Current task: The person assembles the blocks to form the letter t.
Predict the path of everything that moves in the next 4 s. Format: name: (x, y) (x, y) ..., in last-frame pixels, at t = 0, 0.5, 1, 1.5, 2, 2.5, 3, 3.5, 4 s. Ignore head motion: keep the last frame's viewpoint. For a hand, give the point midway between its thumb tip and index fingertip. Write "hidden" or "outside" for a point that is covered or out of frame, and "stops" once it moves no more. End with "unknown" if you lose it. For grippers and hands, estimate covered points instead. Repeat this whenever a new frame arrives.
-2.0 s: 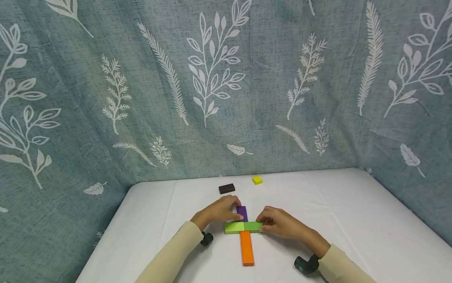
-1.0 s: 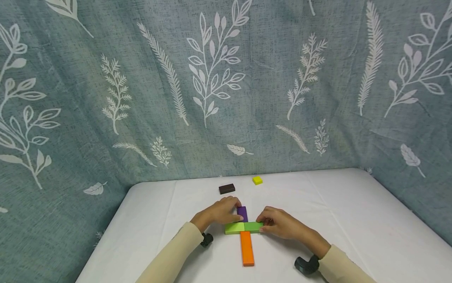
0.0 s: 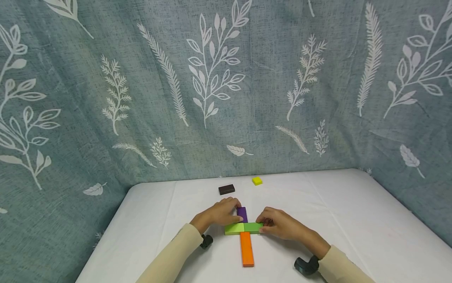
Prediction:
left hand: (246, 211) (246, 211) (247, 215) (250, 221) stops

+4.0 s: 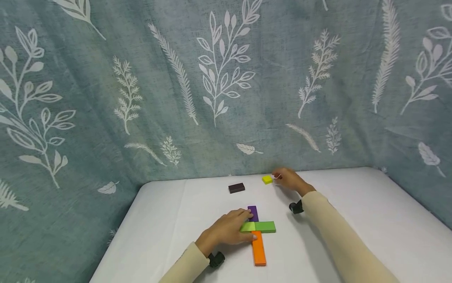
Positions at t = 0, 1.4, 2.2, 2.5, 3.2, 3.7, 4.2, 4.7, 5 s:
small yellow square block: (267, 179) (266, 180) (268, 178) (269, 177) (268, 181) (272, 184) (275, 192) (276, 200) (276, 207)
right hand: (277, 177) (271, 178) (272, 178) (274, 176) (273, 179) (277, 183) (281, 190) (282, 198) (283, 204)

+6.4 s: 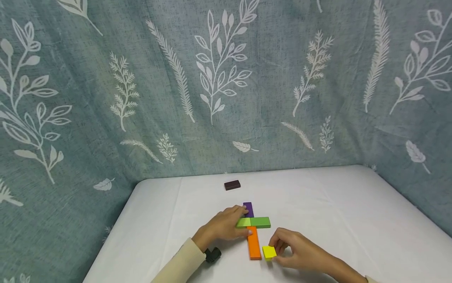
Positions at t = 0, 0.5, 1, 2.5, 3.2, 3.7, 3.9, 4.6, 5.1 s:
small yellow square block: (269, 252) (268, 264) stops
right hand: (275, 249) (273, 261) (272, 262) (271, 264) (270, 265) (272, 240) (272, 223) (257, 190) (248, 181)

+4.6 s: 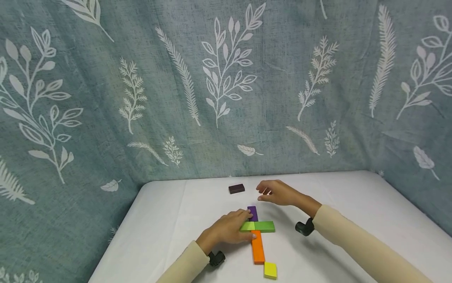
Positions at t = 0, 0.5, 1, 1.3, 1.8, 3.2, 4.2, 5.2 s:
dark brown rectangular block: (237, 189) (237, 189) (237, 189) (237, 189) (236, 188) (250, 191) (268, 215) (293, 252)
right hand: (261, 193) (253, 184) (246, 183) (244, 184) (242, 186) (256, 189) (274, 213) (297, 249)

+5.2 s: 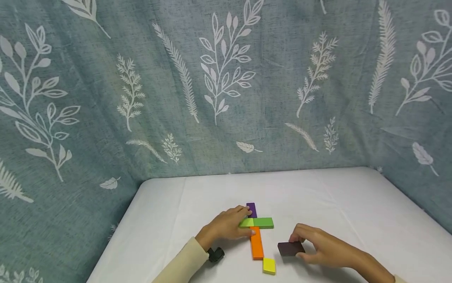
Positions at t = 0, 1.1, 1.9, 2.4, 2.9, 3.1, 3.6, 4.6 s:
dark brown rectangular block: (291, 248) (290, 263) stops
right hand: (296, 246) (295, 260) (292, 260) stops

